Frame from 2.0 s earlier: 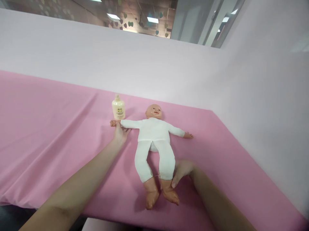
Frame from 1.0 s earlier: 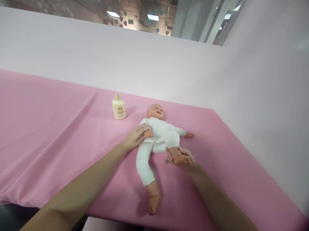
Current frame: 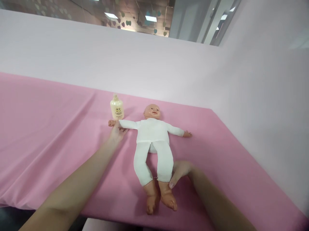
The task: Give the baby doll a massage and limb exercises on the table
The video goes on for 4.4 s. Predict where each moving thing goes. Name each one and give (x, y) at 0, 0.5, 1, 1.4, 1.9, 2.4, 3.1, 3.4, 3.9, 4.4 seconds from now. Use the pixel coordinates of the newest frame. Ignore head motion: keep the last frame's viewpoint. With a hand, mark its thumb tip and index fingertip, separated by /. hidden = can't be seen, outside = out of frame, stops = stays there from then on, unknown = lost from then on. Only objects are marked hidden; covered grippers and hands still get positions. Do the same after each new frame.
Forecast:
left hand: (120, 119)/(121, 119) (133, 120)/(130, 115) (145, 137)/(150, 130) (129, 119)/(126, 115) (120, 120)/(121, 119) (139, 126)/(138, 120) (143, 130)/(145, 124) (120, 118)/(121, 116) (117, 120)/(120, 118) (144, 132)/(146, 126)
right hand: (172, 188)/(163, 185) (179, 156)/(168, 160) (168, 143)/(165, 151) (176, 164)/(163, 169) (173, 189)/(164, 186) unknown

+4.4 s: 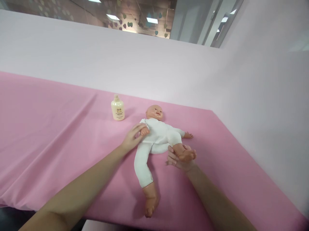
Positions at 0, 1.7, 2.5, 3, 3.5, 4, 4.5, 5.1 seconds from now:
left hand: (144, 133)/(146, 127) (135, 123)/(135, 118) (141, 128)/(142, 122) (119, 121)/(120, 120) (143, 130)/(144, 123) (146, 139)/(153, 135) (126, 119)/(125, 116) (120, 120)/(123, 119)
right hand: (181, 142)/(172, 149) (191, 153)/(178, 164) (178, 146)/(169, 157) (178, 193)/(170, 192) (169, 153)/(162, 163) (166, 144)/(162, 152) (173, 178)/(165, 181) (174, 189)/(169, 187)

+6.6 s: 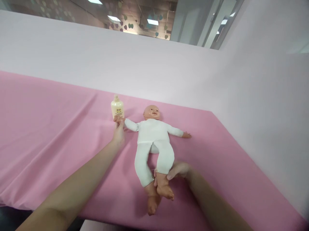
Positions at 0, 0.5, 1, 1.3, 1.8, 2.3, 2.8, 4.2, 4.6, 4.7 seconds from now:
left hand: (122, 119)/(123, 118) (119, 119)/(121, 118) (146, 136)/(149, 131) (147, 139)/(153, 135) (123, 119)/(124, 117) (117, 120)/(120, 119) (142, 132)/(145, 126) (115, 122)/(119, 121) (132, 122)/(131, 117) (143, 132)/(144, 126)
right hand: (170, 179)/(159, 177) (169, 182)/(160, 179) (171, 141)/(168, 148) (168, 142)/(164, 147) (173, 165)/(160, 168) (171, 184)/(158, 181) (179, 144)/(169, 150) (171, 183)/(161, 181) unknown

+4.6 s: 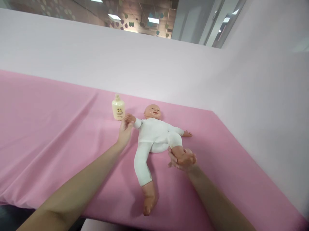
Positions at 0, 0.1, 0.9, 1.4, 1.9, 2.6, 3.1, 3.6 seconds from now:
left hand: (133, 121)/(131, 116) (144, 131)/(145, 125) (123, 118)/(124, 115) (120, 121)/(121, 120) (115, 120)/(116, 120) (122, 119)/(126, 117) (121, 120)/(121, 118) (114, 120)/(111, 119)

